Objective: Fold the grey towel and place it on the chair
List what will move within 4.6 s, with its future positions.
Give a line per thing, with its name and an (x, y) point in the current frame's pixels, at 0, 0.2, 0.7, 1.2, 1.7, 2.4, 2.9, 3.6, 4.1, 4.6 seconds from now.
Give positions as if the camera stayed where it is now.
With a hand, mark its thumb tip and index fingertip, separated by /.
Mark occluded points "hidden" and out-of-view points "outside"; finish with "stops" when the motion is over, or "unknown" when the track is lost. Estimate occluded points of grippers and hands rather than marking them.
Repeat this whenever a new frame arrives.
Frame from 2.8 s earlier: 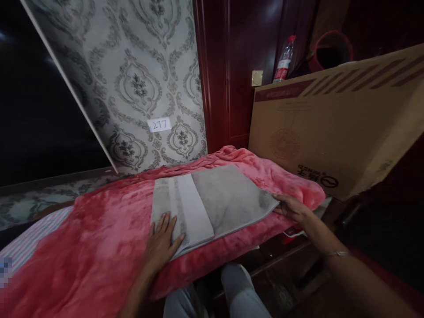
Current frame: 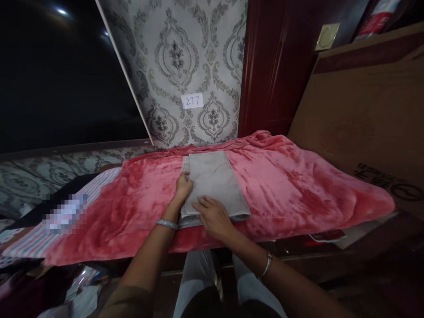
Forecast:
left hand: (190, 183)/(189, 172) (189, 180)/(188, 175) (195, 180)/(191, 183) (199, 184)/(190, 186) (194, 183)/(186, 185) (195, 189)/(185, 190) (194, 196)/(183, 198) (192, 186)/(184, 191) (192, 167)/(191, 167) (191, 160)/(189, 161)
right hand: (199, 216)/(191, 206) (198, 220)/(191, 210) (200, 221)/(192, 210) (201, 221)/(192, 211) (201, 220)/(192, 212) (199, 217)/(189, 211) (209, 217)/(200, 212) (198, 212)/(191, 199) stops

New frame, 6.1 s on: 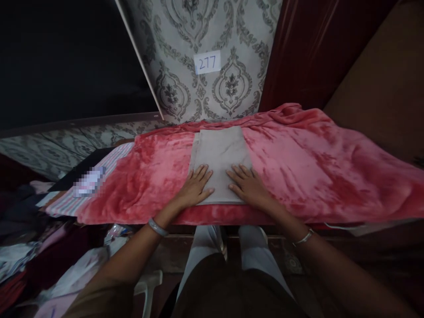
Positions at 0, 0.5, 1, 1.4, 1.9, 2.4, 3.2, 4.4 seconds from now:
grey towel: (221, 163) (221, 164) (221, 165) (221, 165) (218, 164) (219, 163) (223, 178) (223, 178)
right hand: (228, 185)/(225, 173) (255, 176)/(253, 165) (246, 180)/(250, 164) (251, 177)/(247, 166) (246, 172)/(241, 156) (265, 183)/(262, 163) (251, 198)/(242, 187) (248, 200)/(241, 187)

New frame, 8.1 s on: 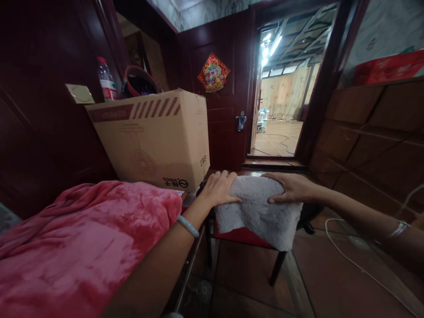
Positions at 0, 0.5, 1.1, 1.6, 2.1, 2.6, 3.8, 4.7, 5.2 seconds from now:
grey towel: (256, 205) (256, 205) (260, 200) (258, 215) hidden hidden hidden hidden hidden
pink fleece blanket: (60, 254) (60, 254) (60, 254) (60, 254) (60, 254) (60, 254) (60, 254) (60, 254) outside
left hand: (242, 203)/(235, 179) (241, 201)/(234, 180) (247, 201)/(239, 179) (202, 237)/(204, 208) outside unknown
right hand: (267, 200)/(258, 177) (269, 203)/(264, 176) (275, 201)/(271, 178) unknown

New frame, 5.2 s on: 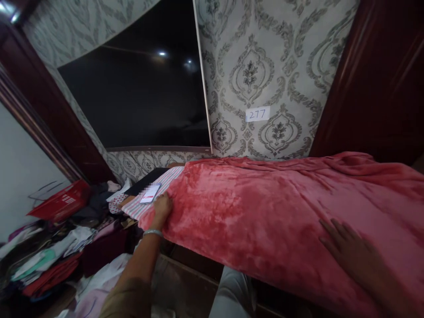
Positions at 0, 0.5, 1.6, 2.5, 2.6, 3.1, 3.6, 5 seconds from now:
pink fleece blanket: (268, 214) (261, 206) (261, 206) (261, 206) (261, 206) (261, 206) (261, 206) (267, 195)

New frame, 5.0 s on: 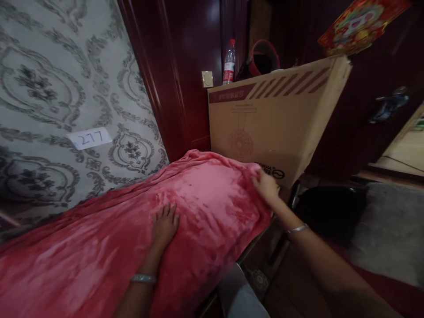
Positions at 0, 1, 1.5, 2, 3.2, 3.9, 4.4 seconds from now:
pink fleece blanket: (142, 238) (141, 235) (140, 242) (143, 240) (146, 243) (152, 235) (152, 235)
right hand: (252, 179)/(252, 176) (242, 188)/(236, 183) (217, 203)/(210, 199) (270, 190)/(270, 187) (281, 184)/(279, 175) (239, 182)/(239, 176) (206, 186)/(203, 181)

